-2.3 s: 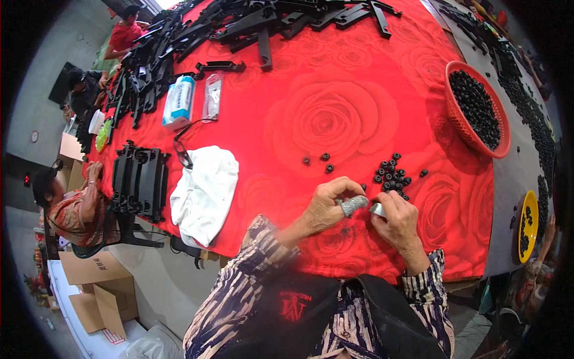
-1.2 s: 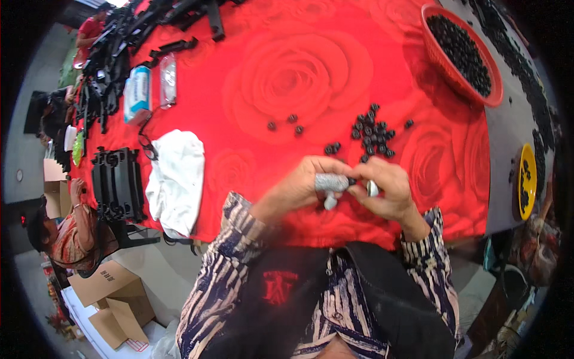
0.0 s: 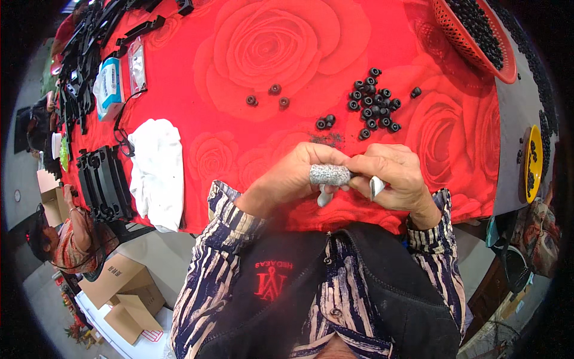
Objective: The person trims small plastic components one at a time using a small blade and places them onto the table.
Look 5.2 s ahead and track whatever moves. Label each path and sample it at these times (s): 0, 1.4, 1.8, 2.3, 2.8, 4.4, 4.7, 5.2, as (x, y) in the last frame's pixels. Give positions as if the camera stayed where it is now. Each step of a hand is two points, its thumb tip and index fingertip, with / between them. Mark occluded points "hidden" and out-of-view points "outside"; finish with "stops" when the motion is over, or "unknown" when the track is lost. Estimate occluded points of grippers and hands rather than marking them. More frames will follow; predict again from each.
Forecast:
small metal blade: (377, 186) (359, 148) (358, 147) (357, 148) (356, 148) (365, 159) (356, 162) (359, 162)
small black plastic component: (352, 173) (344, 154) (343, 152) (344, 152) (344, 152) (343, 146) (341, 144) (338, 140)
left hand: (345, 171)/(351, 176) (340, 164)/(349, 146) (341, 163)/(349, 145) (341, 160)/(349, 146) (340, 158)/(347, 145) (340, 156)/(344, 138) (339, 156)/(343, 138) (335, 150)/(337, 130)
right hand: (352, 182)/(349, 163) (359, 161)/(357, 137) (358, 159)/(357, 137) (357, 159)/(355, 138) (355, 159)/(353, 140) (358, 164)/(356, 134) (354, 165)/(348, 138) (356, 167)/(353, 135)

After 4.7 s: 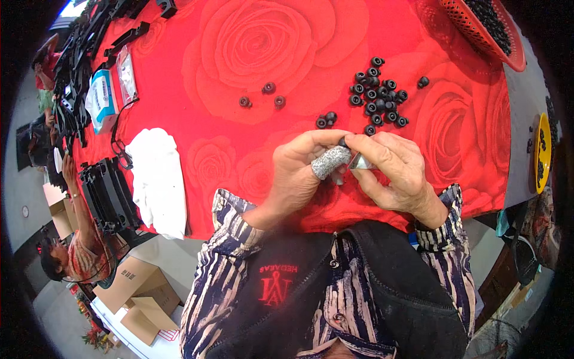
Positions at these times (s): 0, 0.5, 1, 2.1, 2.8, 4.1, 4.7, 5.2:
small metal blade: (361, 162) (364, 162) (366, 153) (362, 142) (358, 145) (374, 130) (373, 134) (383, 148)
small black plastic component: (343, 142) (339, 138) (341, 140) (346, 145) (344, 143) (282, 97) (304, 90) (304, 90)
small black plastic component: (331, 118) (331, 118) (331, 118) (331, 118) (331, 118) (331, 118) (330, 115) (339, 136)
left hand: (342, 156)/(345, 135) (338, 150)/(339, 127) (340, 155)/(342, 130) (344, 158)/(348, 138) (342, 155)/(347, 137) (285, 104)/(280, 91) (329, 129)/(326, 107) (330, 140)/(337, 117)
right hand: (359, 164)/(351, 137) (361, 166)/(356, 134) (362, 164)/(358, 130) (362, 151)/(361, 132) (358, 154)/(358, 135) (371, 133)/(374, 116) (370, 139)/(370, 120) (370, 150)/(370, 131)

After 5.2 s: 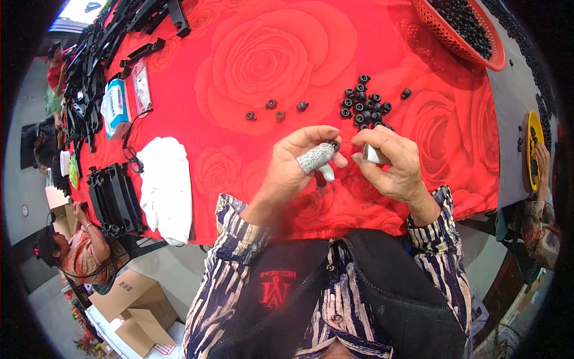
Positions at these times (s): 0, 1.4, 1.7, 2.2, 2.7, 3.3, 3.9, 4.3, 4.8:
small metal blade: (371, 153) (364, 187) (359, 194) (364, 192) (373, 185) (356, 154) stops
small black plastic component: (333, 144) (343, 174) (342, 164) (343, 172) (339, 163) stops
left hand: (325, 148)/(331, 129) (338, 172)/(345, 170) (336, 167)/(340, 159) unknown
right hand: (360, 158)/(358, 139) (352, 184)/(339, 160) (351, 183)/(343, 156) (352, 177)/(344, 160) (351, 178)/(352, 158) (357, 165)/(353, 142) (355, 169)/(351, 147) stops

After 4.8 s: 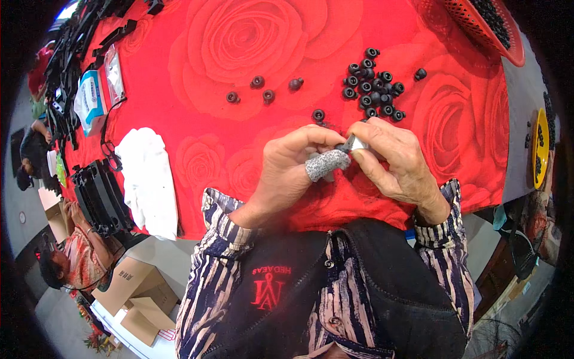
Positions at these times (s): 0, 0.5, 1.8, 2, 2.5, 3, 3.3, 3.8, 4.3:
small metal blade: (356, 143) (360, 163) (353, 145) (350, 145) (350, 136) (349, 130) (355, 124) (361, 126) (365, 138)
small black plastic component: (343, 148) (343, 146) (297, 84) (296, 81) (281, 76) hidden hidden hidden hidden
small black plastic component: (318, 115) (318, 115) (318, 115) (318, 115) (318, 115) (318, 115) (318, 115) (323, 100) (347, 138)
left hand: (340, 158)/(343, 142) (337, 151)/(341, 139) (295, 90)/(287, 80) (300, 90)/(296, 79) (275, 87)/(263, 74) (258, 105)/(253, 96) (278, 114)/(265, 108) (321, 108)/(316, 89) (331, 128)/(339, 114)
right hand: (357, 154)/(354, 136) (359, 162)/(351, 135) (351, 152)/(348, 131) (347, 152)/(345, 132) (346, 143)/(345, 125) (347, 133)/(346, 120) (350, 130)/(349, 114) (351, 131)/(354, 116) (352, 146)/(349, 121)

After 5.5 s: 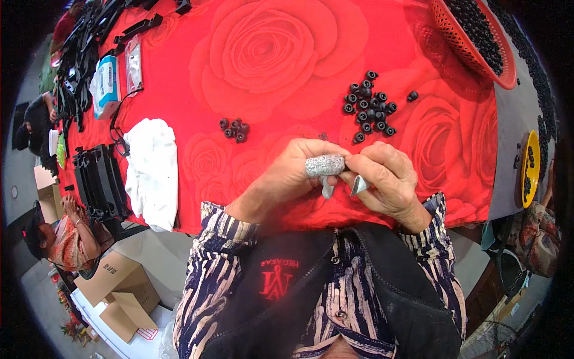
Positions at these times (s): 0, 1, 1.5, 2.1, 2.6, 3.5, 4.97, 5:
small metal blade: (359, 185) (370, 191) (359, 152) (356, 152) (354, 150) (352, 150) (355, 167) (356, 166)
small black plastic component: (346, 165) (345, 170) (340, 156) (341, 155) (340, 154) (340, 154) (339, 147) (338, 146)
left hand: (337, 159)/(350, 159) (335, 170)/(348, 165) (335, 163)/(345, 149) (336, 163)/(345, 147) (337, 162)/(344, 146) (338, 160)/(340, 147) (337, 153)/(333, 139) (337, 154)/(333, 140)
right hand: (346, 176)/(349, 156) (347, 182)/(354, 161) (358, 164)/(353, 143) (354, 161)/(353, 141) (354, 159)/(352, 140) (353, 159)/(352, 142) (356, 169)/(347, 141) (357, 170)/(347, 141)

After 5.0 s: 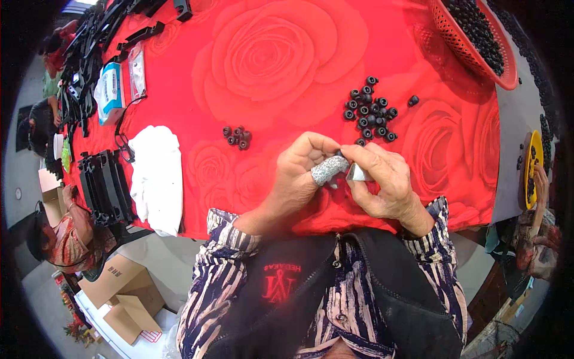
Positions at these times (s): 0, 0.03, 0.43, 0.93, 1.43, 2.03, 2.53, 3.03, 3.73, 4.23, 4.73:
small metal blade: (356, 173) (357, 172) (369, 179) (359, 185) (353, 181) (360, 151) (354, 153) (354, 154) (356, 148) (353, 153) (350, 157)
right hand: (357, 175)/(347, 148) (358, 175)/(347, 148) (365, 180)/(355, 154) (359, 187)/(350, 153) (357, 184)/(345, 149) (363, 162)/(357, 133) (359, 164)/(354, 141) (357, 165)/(352, 142) (357, 158)/(357, 140) (355, 162)/(354, 142) (353, 167)/(350, 147)

